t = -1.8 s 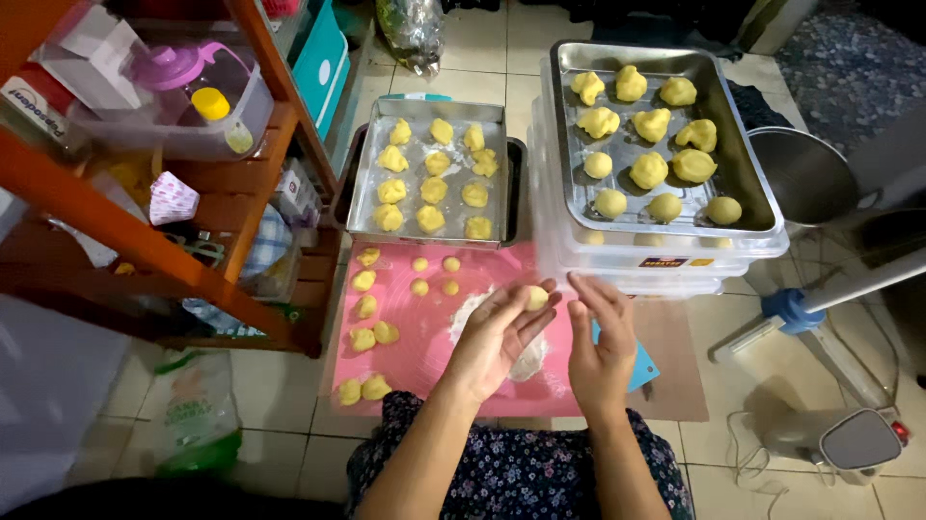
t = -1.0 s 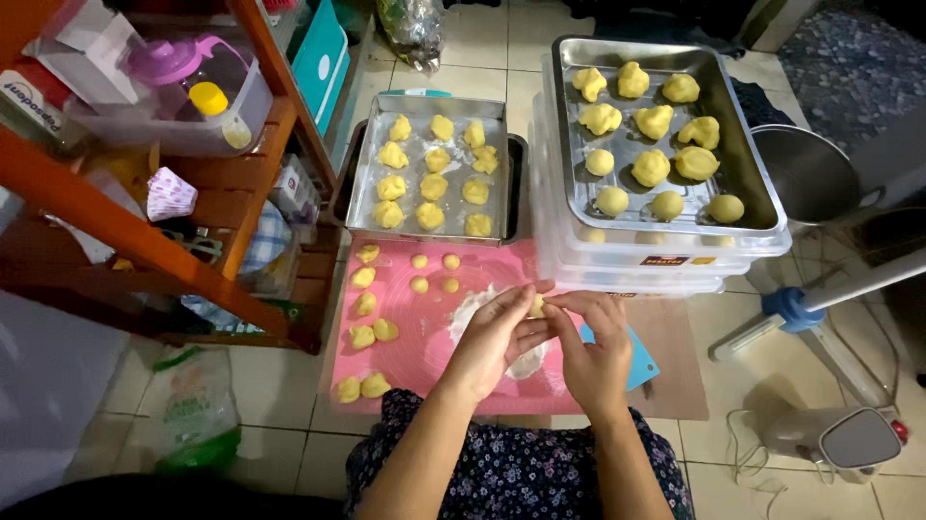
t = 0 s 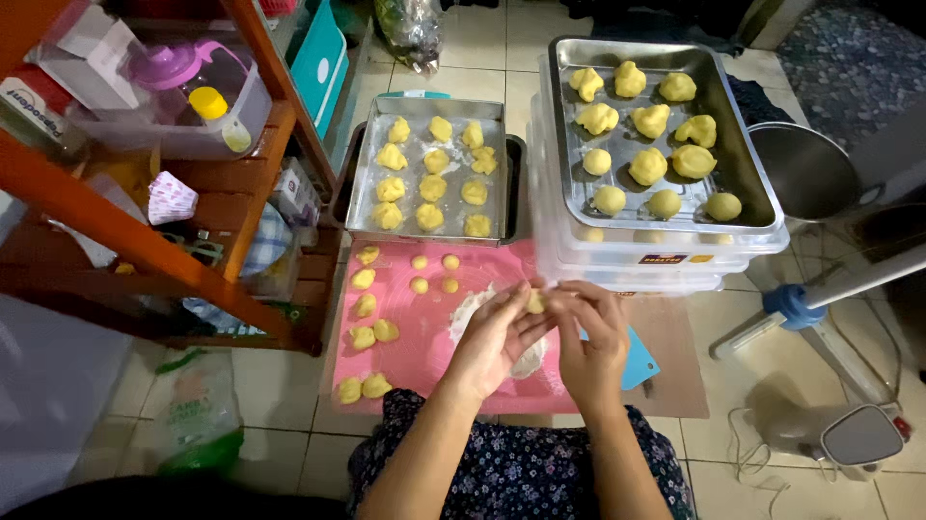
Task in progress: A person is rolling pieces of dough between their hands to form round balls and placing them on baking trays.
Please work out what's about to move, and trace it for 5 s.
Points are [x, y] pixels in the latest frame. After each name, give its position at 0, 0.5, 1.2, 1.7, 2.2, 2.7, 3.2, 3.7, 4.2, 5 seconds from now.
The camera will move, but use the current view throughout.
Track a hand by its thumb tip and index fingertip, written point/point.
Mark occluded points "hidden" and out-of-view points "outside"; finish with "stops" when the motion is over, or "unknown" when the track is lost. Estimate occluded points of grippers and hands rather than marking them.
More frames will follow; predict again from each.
small yellow dough ball: [534, 302] [536, 293] [544, 287] [550, 284] [549, 285] [539, 288] [475, 278] [430, 270] [396, 265] hidden
left hand: [529, 282]/[543, 285] [538, 290]/[545, 277] [541, 293]/[549, 277] [487, 273]/[533, 251] [538, 288]/[552, 282] [518, 278]/[539, 294] [422, 245]/[446, 230] [271, 309]/[269, 288] [244, 314]/[238, 300] [242, 311]/[234, 298]
right hand: [543, 299]/[540, 298] [547, 298]/[553, 293] [545, 297]/[552, 291] [551, 295]/[559, 280] [562, 297]/[559, 279] [549, 297]/[554, 280] [517, 336]/[513, 331] [506, 297]/[506, 290] [405, 266]/[399, 260] [373, 269]/[368, 261]

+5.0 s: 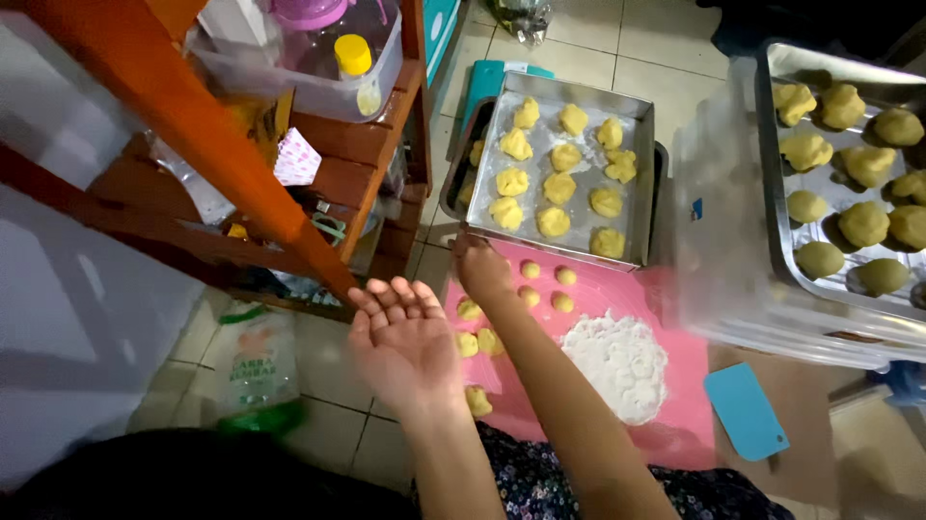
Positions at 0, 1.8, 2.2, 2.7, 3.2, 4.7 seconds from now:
yellow dough piece: hidden hidden [510, 257] [630, 372] [726, 458] hidden
left hand: [362, 312]/[356, 296] [383, 307]/[383, 287] [444, 270]/[462, 237] [588, 288]/[625, 258] [665, 325]/[703, 342] [657, 322]/[723, 319]
right hand: [460, 261]/[455, 251] [410, 248]/[414, 249] [528, 247]/[527, 223] [674, 445]/[666, 424] [777, 356]/[763, 337] [633, 399]/[644, 367]

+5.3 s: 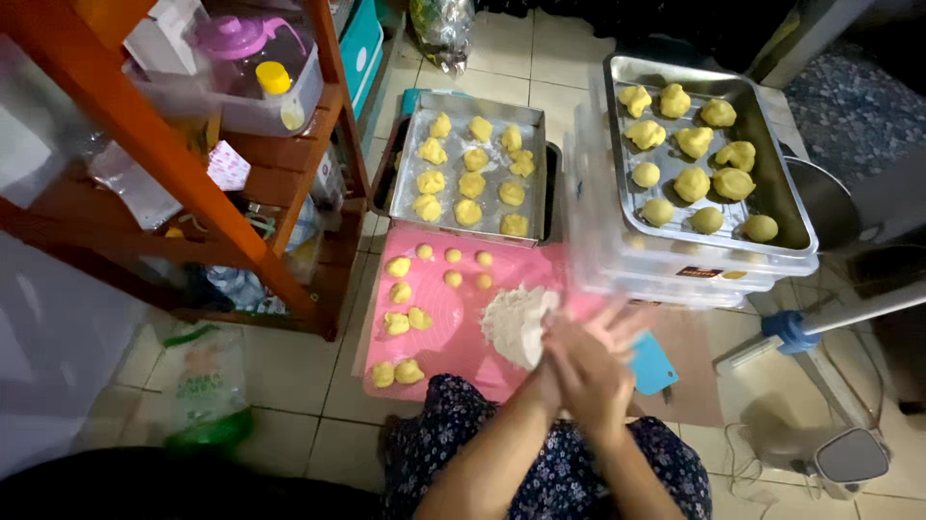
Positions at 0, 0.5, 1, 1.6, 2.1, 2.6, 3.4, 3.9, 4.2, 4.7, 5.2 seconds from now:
left hand: [560, 294]/[636, 294] [548, 291]/[612, 285] [555, 286]/[631, 296] [568, 293]/[643, 304] [526, 289]/[593, 273] [584, 291]/[636, 294] [529, 280]/[599, 269] [557, 296]/[627, 302] [541, 291]/[609, 289] [526, 285]/[597, 273] [510, 290]/[573, 272]
right hand: [569, 338]/[572, 324] [567, 350]/[566, 333] [562, 357]/[565, 337] [554, 354]/[554, 332] [555, 355]/[567, 335] [547, 343]/[553, 322] [534, 356]/[549, 329] [574, 324]/[586, 299] [569, 329]/[589, 318] [540, 356]/[559, 324] [549, 328]/[561, 302]

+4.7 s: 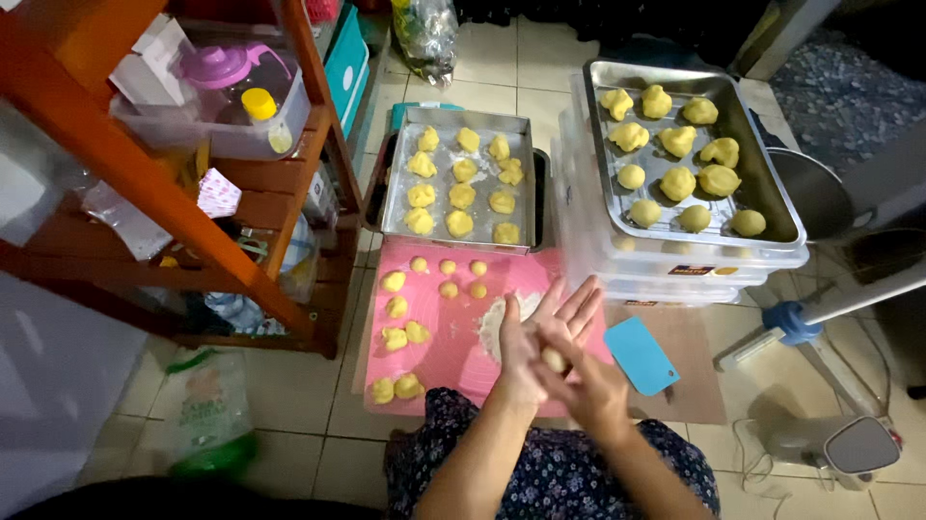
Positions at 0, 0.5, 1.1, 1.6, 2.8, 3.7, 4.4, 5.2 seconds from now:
left hand: [515, 290]/[584, 274] [500, 296]/[562, 274] [511, 290]/[573, 278] [534, 299]/[614, 292] [528, 286]/[590, 297] [503, 290]/[573, 268] [511, 291]/[579, 274] [550, 300]/[620, 300]
right hand: [533, 361]/[549, 328] [540, 332]/[550, 306] [539, 344]/[550, 321] [532, 374]/[542, 346] [554, 340]/[555, 317] [527, 362]/[542, 332] [534, 369]/[555, 337] [554, 344]/[567, 315]

